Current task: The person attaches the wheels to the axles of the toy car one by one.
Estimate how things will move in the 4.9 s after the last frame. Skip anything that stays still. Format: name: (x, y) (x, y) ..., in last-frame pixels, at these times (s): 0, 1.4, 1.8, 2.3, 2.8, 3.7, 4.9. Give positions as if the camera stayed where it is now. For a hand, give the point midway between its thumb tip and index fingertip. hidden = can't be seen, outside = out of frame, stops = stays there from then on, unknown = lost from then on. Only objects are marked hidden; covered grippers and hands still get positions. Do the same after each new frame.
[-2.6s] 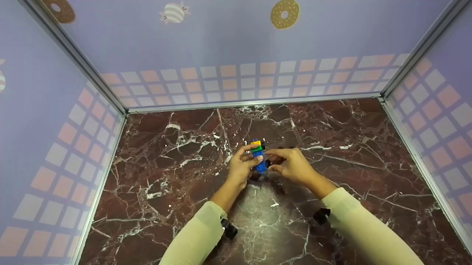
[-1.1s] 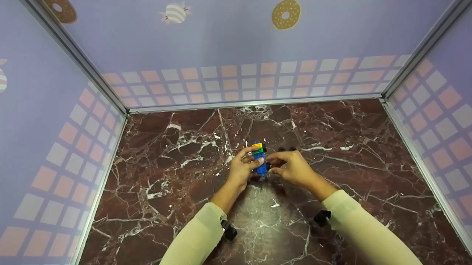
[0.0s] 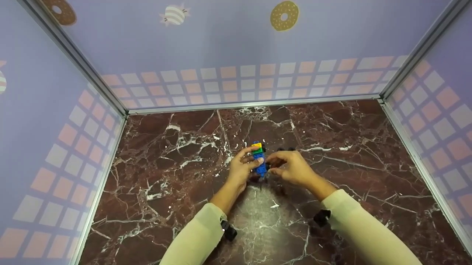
blue, green and yellow toy brick car: (260, 158) (260, 160) (262, 161) (266, 164) (267, 165) (267, 163) (260, 161)
small black toy wheel: (268, 167) (269, 169) (270, 171) (273, 174) (272, 176) hidden hidden
left hand: (258, 151) (259, 151) (262, 153) (259, 148) (259, 149) (254, 146) (251, 142)
right hand: (265, 164) (265, 152) (263, 144) (259, 144) (261, 143) (266, 145) (261, 155)

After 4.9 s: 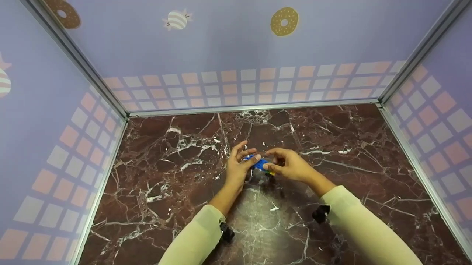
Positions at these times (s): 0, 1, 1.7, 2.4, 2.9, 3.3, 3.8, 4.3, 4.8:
left hand: (251, 145) (254, 144) (255, 145) (257, 147) stops

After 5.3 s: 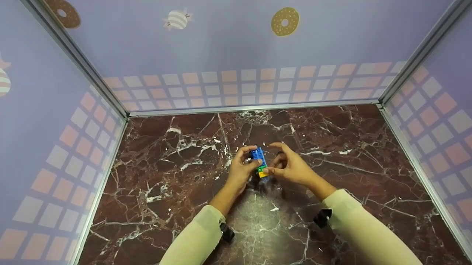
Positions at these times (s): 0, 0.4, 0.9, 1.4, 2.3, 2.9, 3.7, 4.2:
right hand: (264, 155) (268, 158) (276, 159) (284, 159) (288, 154) (287, 152) (288, 156) (290, 155)

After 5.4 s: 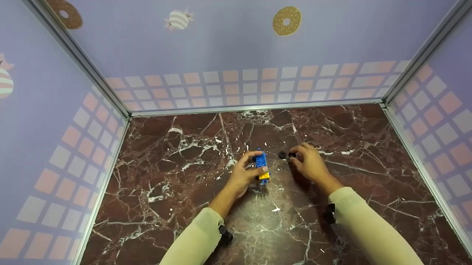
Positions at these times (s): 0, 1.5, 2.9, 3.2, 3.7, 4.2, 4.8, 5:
small black toy wheel: (292, 155) (288, 156) (277, 154) (274, 154) stops
right hand: (288, 153) (285, 154) (273, 152) (270, 152) stops

